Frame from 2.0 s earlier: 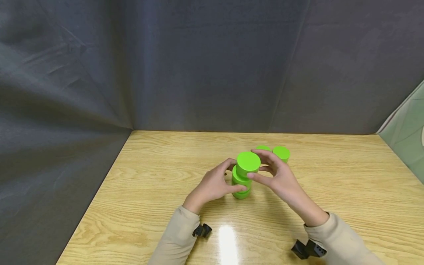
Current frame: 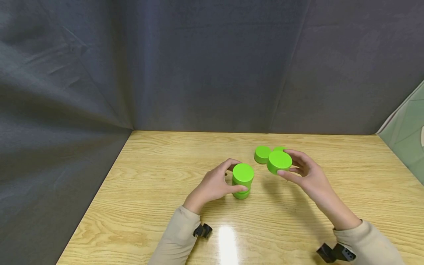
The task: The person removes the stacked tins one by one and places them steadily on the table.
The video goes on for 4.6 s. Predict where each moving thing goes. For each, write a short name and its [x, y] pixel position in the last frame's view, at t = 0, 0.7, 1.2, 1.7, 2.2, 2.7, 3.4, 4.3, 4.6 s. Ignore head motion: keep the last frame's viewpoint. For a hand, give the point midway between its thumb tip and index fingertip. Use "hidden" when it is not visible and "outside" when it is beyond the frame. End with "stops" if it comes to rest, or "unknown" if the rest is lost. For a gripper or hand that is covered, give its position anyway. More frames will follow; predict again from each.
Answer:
round green tin: [279, 162] [287, 161] [294, 159] [299, 159] [303, 158] [305, 158] [305, 157] [303, 157] [301, 158]
right hand: [285, 161] [294, 160] [301, 159] [307, 158] [310, 157] [313, 156] [312, 155] [309, 155] [308, 156]

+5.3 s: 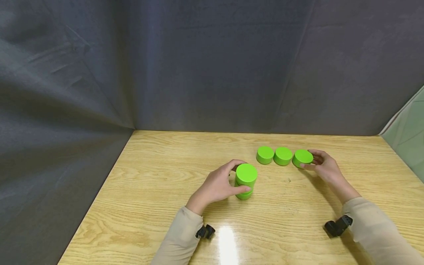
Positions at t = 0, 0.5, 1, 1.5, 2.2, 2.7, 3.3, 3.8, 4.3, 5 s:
right hand: [309, 157] [313, 155] [315, 155] [315, 154] [311, 155] [305, 159] [296, 165] [287, 170] [277, 173] [267, 174]

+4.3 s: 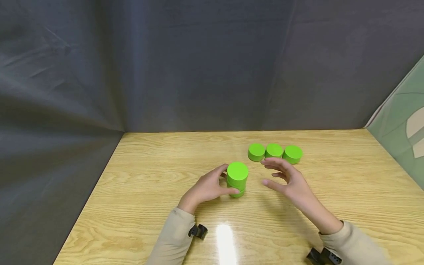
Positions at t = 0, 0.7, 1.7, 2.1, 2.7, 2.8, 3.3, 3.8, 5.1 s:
round green tin: [237, 173] [237, 173] [238, 173] [238, 172] [238, 173] [239, 173] [242, 171] [252, 169] [276, 164]
right hand: [268, 170] [258, 171] [247, 172] [245, 172] [244, 172] [245, 172] [249, 170] [258, 167] [283, 163]

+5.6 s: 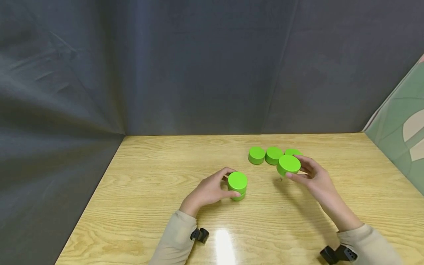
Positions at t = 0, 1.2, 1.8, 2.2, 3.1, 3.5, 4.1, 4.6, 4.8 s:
round green tin: [288, 166] [314, 165] [316, 163] [316, 161] [312, 159] stops
right hand: [296, 164] [322, 164] [323, 161] [323, 159] [318, 158] [318, 157] [320, 158] [324, 159] [325, 159]

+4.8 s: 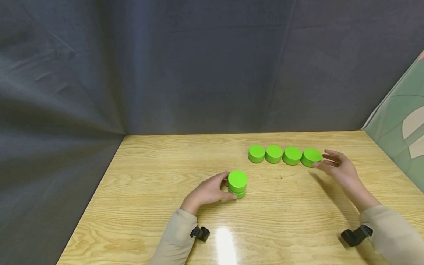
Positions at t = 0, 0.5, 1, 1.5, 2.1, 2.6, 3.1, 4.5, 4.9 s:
right hand: [325, 157] [319, 158] [307, 162] [293, 165] [269, 170] [258, 173] [250, 176] [242, 179] [243, 178]

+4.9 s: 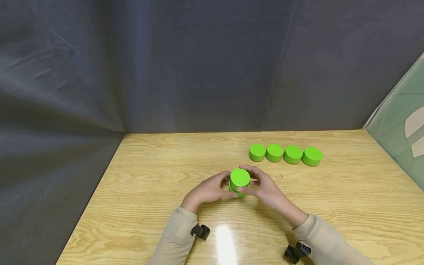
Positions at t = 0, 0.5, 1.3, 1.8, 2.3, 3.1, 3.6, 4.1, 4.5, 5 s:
round green tin: [240, 180] [242, 179] [258, 178] [267, 176] [275, 175] [288, 172] [301, 169] [313, 167] [322, 164] [336, 162]
right hand: [244, 177] [247, 176] [262, 175] [272, 172] [280, 171] [293, 169] [306, 166] [318, 165] [327, 161] [340, 159]

